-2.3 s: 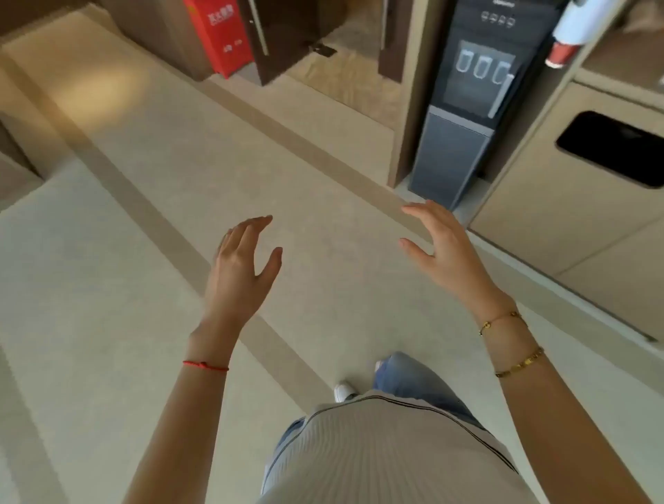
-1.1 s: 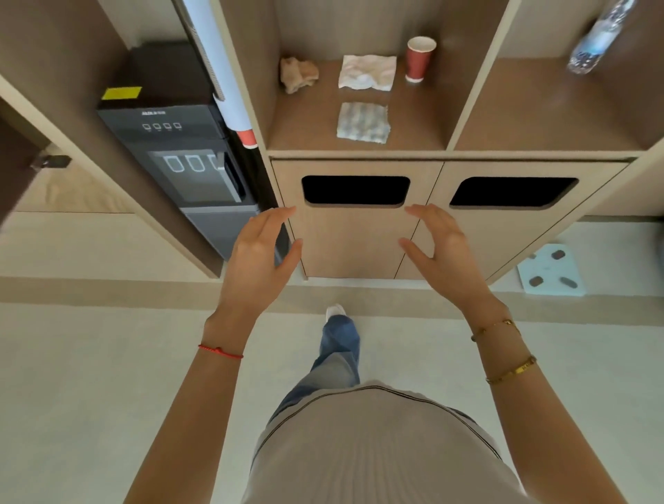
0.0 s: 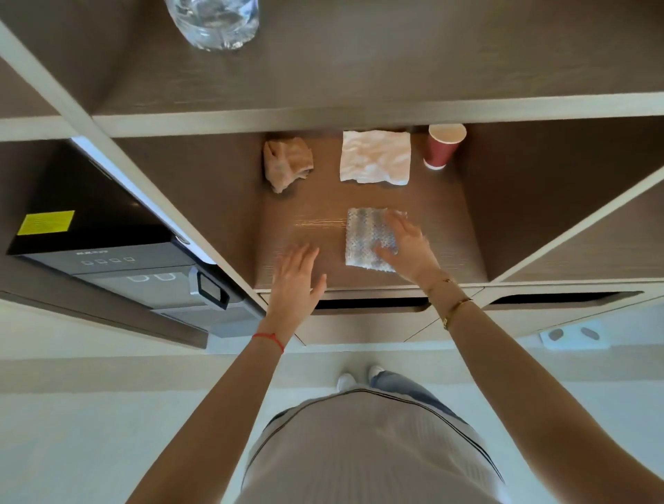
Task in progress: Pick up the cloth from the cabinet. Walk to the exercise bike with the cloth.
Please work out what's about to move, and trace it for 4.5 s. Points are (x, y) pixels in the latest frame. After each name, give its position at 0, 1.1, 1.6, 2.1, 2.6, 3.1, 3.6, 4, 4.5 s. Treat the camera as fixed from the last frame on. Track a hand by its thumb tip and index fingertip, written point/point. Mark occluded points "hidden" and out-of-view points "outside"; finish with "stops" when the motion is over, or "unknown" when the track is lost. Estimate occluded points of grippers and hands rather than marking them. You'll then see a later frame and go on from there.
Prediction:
gray fluffy cloth: (371, 239) (365, 291) outside outside hidden hidden hidden hidden hidden
left hand: (322, 274)/(314, 249) (306, 344)/(288, 324) outside outside unknown
right hand: (376, 248)/(385, 215) (365, 284)/(364, 269) (275, 468)/(264, 445) outside unknown

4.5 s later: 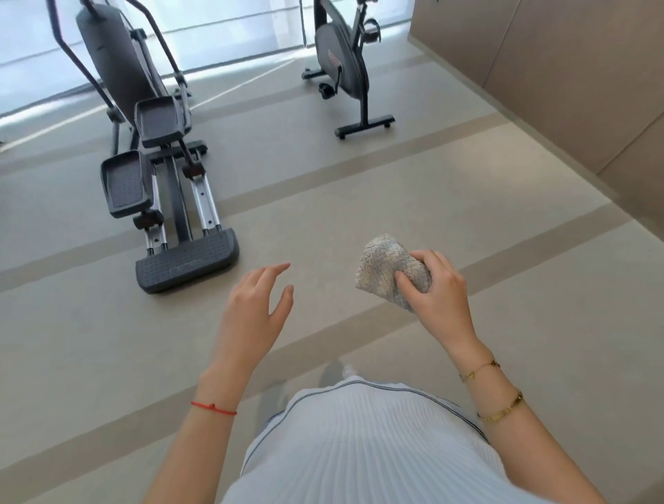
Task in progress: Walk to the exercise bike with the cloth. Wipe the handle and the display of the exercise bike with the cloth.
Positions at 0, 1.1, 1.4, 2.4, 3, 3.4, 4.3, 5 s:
gray fluffy cloth: (389, 270) (301, 47) (298, 23) outside outside outside outside outside
left hand: (287, 288)/(286, 267) (248, 45)/(246, 37) (251, 20)/(250, 15) outside outside outside outside outside
right hand: (400, 273)/(405, 263) (305, 46)/(309, 43) (302, 23)/(305, 19) outside outside outside outside outside

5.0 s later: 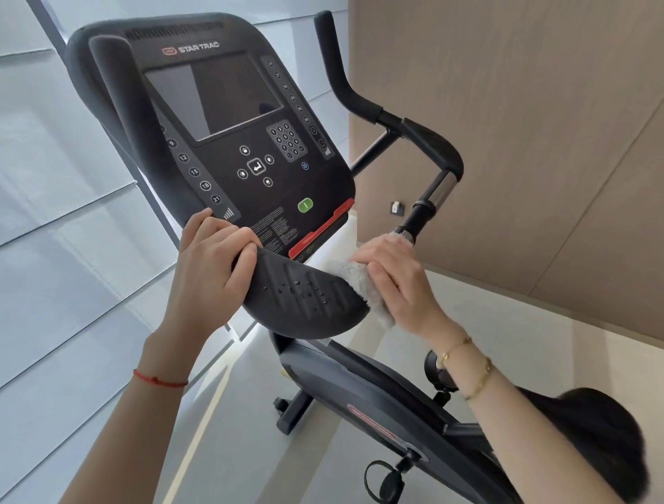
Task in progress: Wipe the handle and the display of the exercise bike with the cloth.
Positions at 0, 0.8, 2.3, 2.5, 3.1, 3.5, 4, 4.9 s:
gray fluffy cloth: (365, 279) (375, 267) (255, 280) (303, 309) (369, 276) (371, 271) (377, 259) (370, 281)
left hand: (242, 240)/(253, 257) (241, 239)/(254, 255) (213, 249)/(238, 244) (214, 246)/(239, 244) (242, 242)/(258, 244) (278, 252)/(287, 263) (274, 252)/(286, 264) (268, 254)/(287, 263)
right hand: (371, 257)/(356, 265) (383, 240)/(370, 251) (248, 285)/(250, 254) (309, 328)/(303, 291) (378, 279)/(362, 259) (372, 250)/(368, 262) (381, 231)/(383, 250) (373, 276)/(355, 265)

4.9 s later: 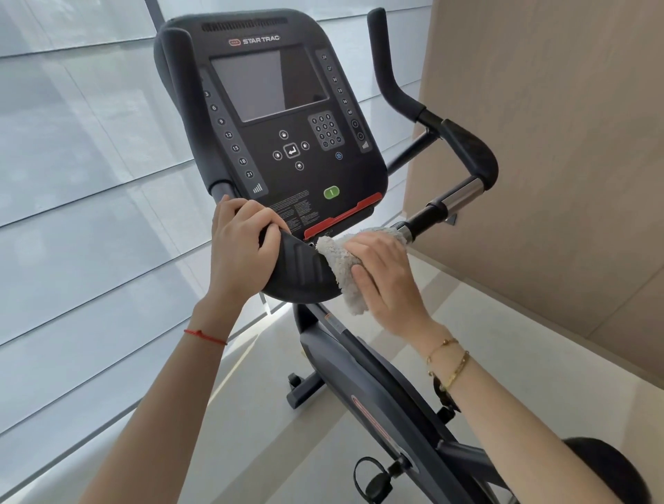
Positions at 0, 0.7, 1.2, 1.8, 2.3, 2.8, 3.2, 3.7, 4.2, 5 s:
gray fluffy cloth: (353, 265) (404, 228) (390, 232) (381, 240) (331, 254) (279, 260) (248, 241) (188, 87) (173, 34) (164, 19)
left hand: (265, 223)/(282, 235) (266, 223)/(283, 234) (265, 224)/(282, 236) (264, 224)/(282, 236) (253, 205)/(271, 204) (225, 193)/(245, 212) (214, 191)/(241, 195) (148, 91)/(148, 60) (146, 48)/(157, 16) (142, 39)/(162, 36)
right hand: (354, 260)/(345, 249) (408, 214)/(402, 220) (394, 207)/(396, 232) (390, 225)/(382, 231) (336, 237)/(333, 247) (275, 278)/(281, 258) (232, 258)/(257, 240) (177, 87)/(201, 79) (149, 34)/(181, 11) (153, 33)/(169, 3)

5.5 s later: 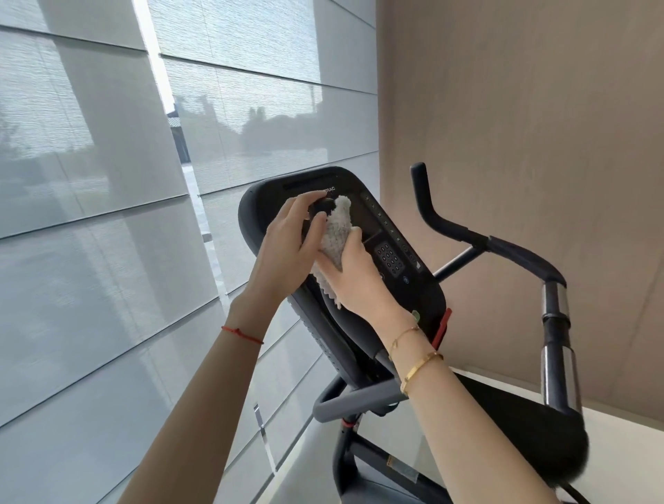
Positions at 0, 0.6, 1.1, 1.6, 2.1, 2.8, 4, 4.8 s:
gray fluffy cloth: (334, 241) (336, 227) (359, 311) (368, 338) (446, 395) (546, 431) (550, 346) (543, 404)
left hand: (320, 213)/(326, 192) (328, 205)/(336, 194) (330, 227)/(310, 189) (341, 288)/(318, 248) (394, 350)/(389, 322) (467, 393)/(454, 370) (511, 400)/(510, 399) (512, 403)/(512, 399)
right hand: (309, 250)/(335, 242) (308, 252)/(339, 216) (353, 346)/(370, 319) (377, 371)/(358, 314) (464, 432)/(419, 382) (569, 479)/(537, 419) (552, 328)/(555, 354) (552, 382)/(551, 406)

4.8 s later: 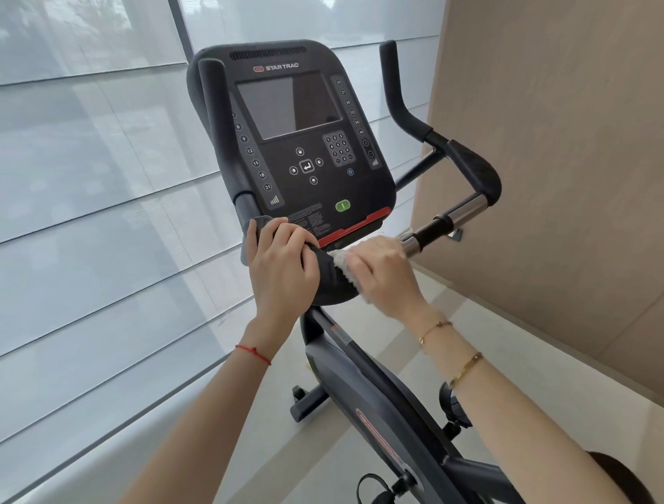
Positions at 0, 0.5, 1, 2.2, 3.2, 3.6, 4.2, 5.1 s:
gray fluffy cloth: (351, 265) (387, 244) (403, 233) (403, 234) (360, 262) (386, 242) (272, 234) (294, 266)
left hand: (299, 246)/(313, 250) (302, 247)/(314, 251) (303, 247)/(313, 251) (302, 249)/(313, 251) (302, 250)/(315, 252) (302, 248)/(314, 251) (254, 217)/(271, 216) (252, 228)/(269, 214)
right hand: (361, 249)/(362, 271) (392, 228)/(397, 252) (409, 215)/(410, 241) (409, 216)/(412, 241) (371, 248)/(370, 263) (388, 229)/(392, 252) (270, 220)/(271, 228) (284, 281)/(302, 254)

